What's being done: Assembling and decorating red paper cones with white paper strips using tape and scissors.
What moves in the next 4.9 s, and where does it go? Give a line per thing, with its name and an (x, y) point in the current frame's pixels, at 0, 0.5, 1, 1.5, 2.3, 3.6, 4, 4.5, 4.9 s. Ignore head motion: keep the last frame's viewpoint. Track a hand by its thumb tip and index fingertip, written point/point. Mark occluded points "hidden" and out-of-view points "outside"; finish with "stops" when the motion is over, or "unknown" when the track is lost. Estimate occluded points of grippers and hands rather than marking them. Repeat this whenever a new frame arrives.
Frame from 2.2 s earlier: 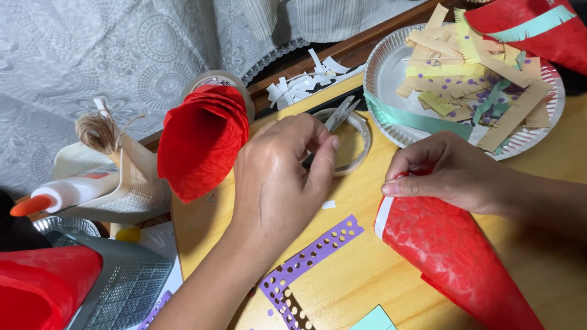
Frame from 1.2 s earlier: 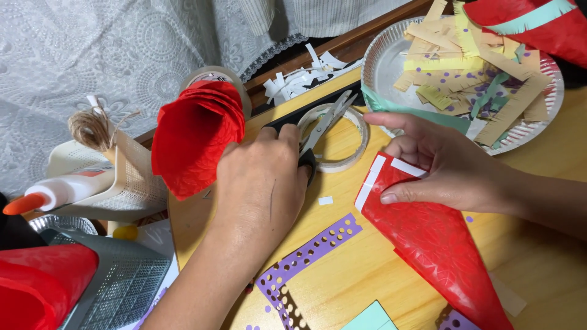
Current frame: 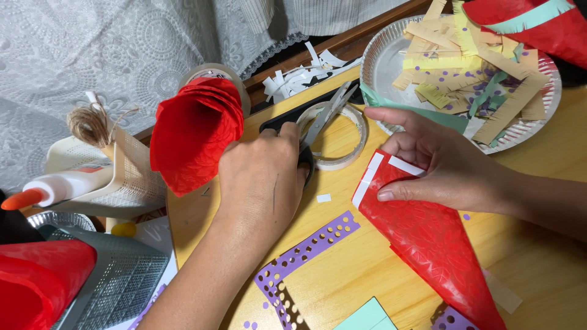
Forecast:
red paper cone with white tape strips: (426, 232) (425, 233) (425, 233) (426, 233) (425, 230) (411, 239) (398, 217) (403, 227) (398, 214)
black-handled scissors: (314, 132) (314, 132) (315, 133) (316, 133) (336, 128) (317, 129) stops
left hand: (299, 170)/(285, 147) (299, 169)/(285, 147) (299, 171)/(285, 151) (304, 175)/(285, 151) (312, 164)/(301, 127) (366, 172)/(352, 192) (343, 146)/(347, 169) (350, 149)/(341, 177) (352, 151)/(350, 169)
right hand: (382, 197)/(367, 114) (382, 197)/(365, 114) (383, 199)/(365, 115) (383, 198)/(367, 114) (396, 159)/(392, 111) (375, 163)/(360, 136) (369, 127)/(347, 106) (364, 153)/(367, 170) (372, 135)/(369, 150)

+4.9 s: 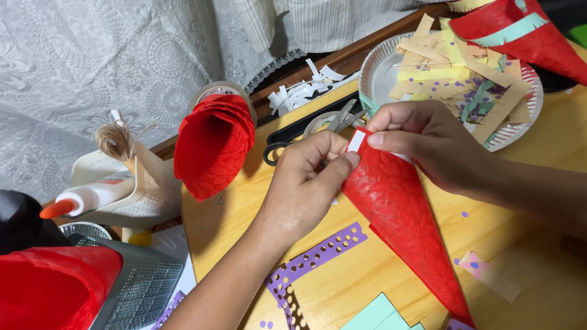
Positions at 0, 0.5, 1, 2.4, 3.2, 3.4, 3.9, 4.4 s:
red paper cone with white tape strips: (399, 209) (403, 219) (392, 210) (395, 232) (391, 222) (395, 227) (404, 234) (408, 238)
left hand: (354, 152)/(353, 169) (347, 157)/(344, 181) (347, 157)/(350, 175) (353, 163)/(349, 174) (350, 159)/(348, 160) (358, 155)/(351, 160) (359, 159)/(355, 170) (354, 170)/(350, 179)
right hand: (371, 138)/(370, 152) (361, 150)/(364, 158) (371, 139)/(356, 143) (371, 160)/(370, 169) (376, 151)/(377, 164) (373, 154)/(377, 165) (375, 160)/(382, 171) (369, 170)/(378, 178)

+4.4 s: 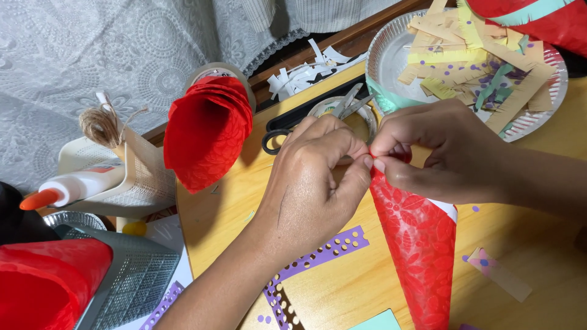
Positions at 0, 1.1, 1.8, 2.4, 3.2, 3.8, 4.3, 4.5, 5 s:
red paper cone with white tape strips: (417, 234) (423, 207) (420, 184) (417, 225) (410, 234) (397, 213) (405, 228) stops
white tape backing scrap: hidden (342, 141) (342, 207) stops
left hand: (361, 160)/(357, 170) (324, 135)/(329, 151) (330, 130)/(333, 117) (366, 157)/(356, 114) (358, 164)/(355, 113) (358, 146)/(331, 89) (370, 159)/(345, 86) (369, 164)/(354, 92) (369, 166)/(356, 92)
right hand: (377, 161)/(386, 169) (402, 127)/(406, 134) (416, 114)/(393, 105) (389, 164)/(370, 129) (376, 173)/(352, 136) (376, 146)/(382, 139) (385, 155)/(384, 166) (389, 159)/(389, 172) (389, 158)/(389, 172)

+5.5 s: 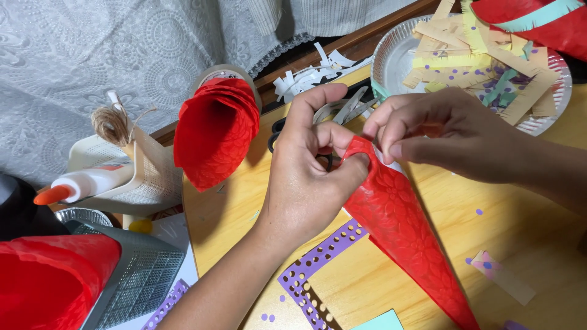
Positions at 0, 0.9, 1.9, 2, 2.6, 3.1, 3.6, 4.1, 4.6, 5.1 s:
red paper cone with white tape strips: (401, 220) (406, 202) (461, 189) (460, 190) (454, 190) (445, 211) stops
small white tape piece: hidden hidden hidden hidden (369, 122) (364, 171) stops
left hand: (365, 152)/(347, 96) (366, 133)/(338, 89) (337, 115)/(338, 117) (341, 111)/(341, 113) (350, 123)/(352, 130) (348, 159)/(349, 170) (353, 160)/(344, 175) (351, 162)/(345, 175) stops
right hand: (391, 150)/(391, 163) (408, 134)/(402, 132) (419, 126)/(417, 137) (421, 125)/(416, 137) (408, 134)/(404, 141) (391, 166)/(388, 174) (396, 164)/(393, 175) (394, 166)/(395, 177) stops

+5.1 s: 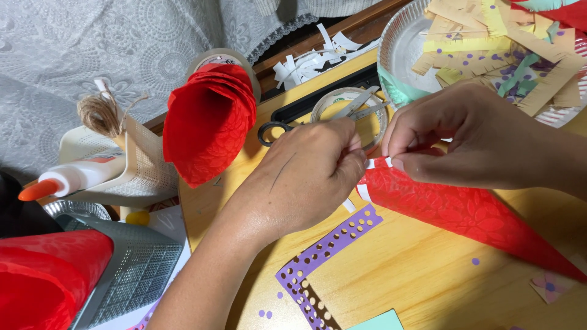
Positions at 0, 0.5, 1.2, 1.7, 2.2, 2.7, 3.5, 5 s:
red paper cone with white tape strips: (452, 210) (452, 210) (455, 208) (456, 211) (447, 205) (449, 201) (458, 208) (460, 193)
small white tape piece: (370, 164) (370, 163) (375, 161) (376, 153) (376, 144) (375, 143) (371, 152) hidden
left hand: (350, 155)/(348, 168) (349, 154)/(348, 167) (363, 161)/(347, 169) (362, 161)/(351, 172) (364, 146)/(363, 104) (366, 139)/(369, 90) (368, 150)/(354, 113) (361, 112)/(372, 113)
right hand: (397, 159)/(400, 173) (397, 159)/(398, 172) (394, 152)/(385, 153) (398, 157)/(362, 113) (396, 145)/(363, 89) (392, 144)/(367, 80) (391, 165)/(372, 151) (397, 135)/(387, 113)

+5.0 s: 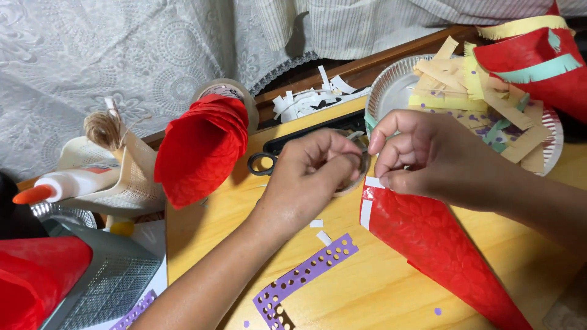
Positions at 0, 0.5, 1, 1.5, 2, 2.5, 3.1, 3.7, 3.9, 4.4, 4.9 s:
red paper cone with white tape strips: (434, 246) (429, 247) (429, 249) (423, 246) (418, 246) (420, 247) (412, 247) (410, 252) (409, 252) (409, 251) (415, 242)
left hand: (351, 160)/(360, 162) (367, 178)/(360, 187) (362, 180)/(357, 191) (360, 178)/(360, 189) (357, 176)/(356, 188) (356, 173)/(357, 188) (350, 176)/(346, 186) (352, 187)/(347, 194) (352, 185)/(345, 194) (366, 179)/(354, 190) (361, 171)/(361, 185)
right hand: (382, 183)/(374, 162) (387, 184)/(369, 165) (374, 188)/(366, 158) (381, 182)/(362, 155) (378, 176)/(358, 155) (380, 188)/(356, 160) (385, 189)/(358, 161) (378, 193)/(361, 166) (377, 195)/(357, 160) (377, 192)/(359, 158) (379, 181)/(363, 153)

